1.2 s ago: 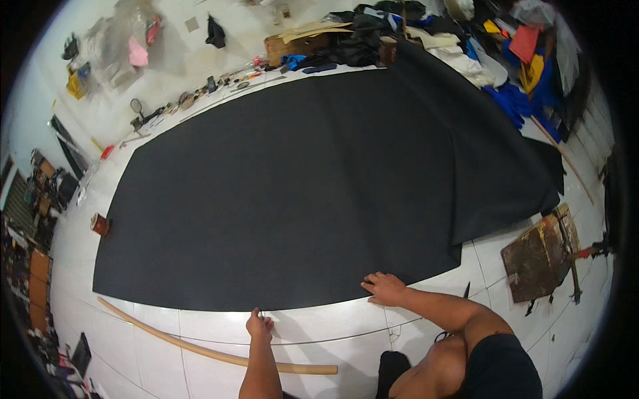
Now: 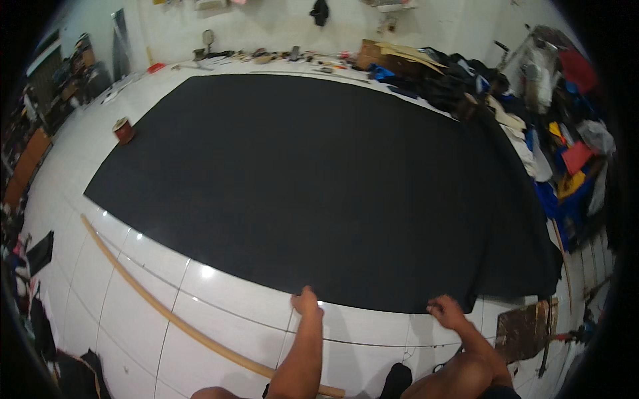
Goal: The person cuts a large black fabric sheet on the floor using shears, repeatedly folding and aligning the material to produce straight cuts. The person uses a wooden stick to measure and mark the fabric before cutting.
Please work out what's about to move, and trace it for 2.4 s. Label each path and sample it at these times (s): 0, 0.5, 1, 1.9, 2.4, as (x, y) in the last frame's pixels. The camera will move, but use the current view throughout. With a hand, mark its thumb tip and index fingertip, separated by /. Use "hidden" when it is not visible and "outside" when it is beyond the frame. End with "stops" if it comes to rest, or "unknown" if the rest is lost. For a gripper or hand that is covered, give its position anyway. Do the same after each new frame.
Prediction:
black shears: (474, 346) (474, 346) (454, 363) (415, 349) (408, 343)
large black fabric sheet: (329, 185) (365, 191) (397, 219) (414, 232) (417, 236)
left hand: (314, 288)/(305, 289) (303, 285)/(294, 287) (287, 283)/(289, 287) (405, 319)/(409, 310) (408, 318)/(409, 315)
right hand: (435, 312)/(437, 306) (443, 374)/(451, 367) (435, 379)/(440, 381) (407, 363)/(403, 371) (399, 358)/(395, 367)

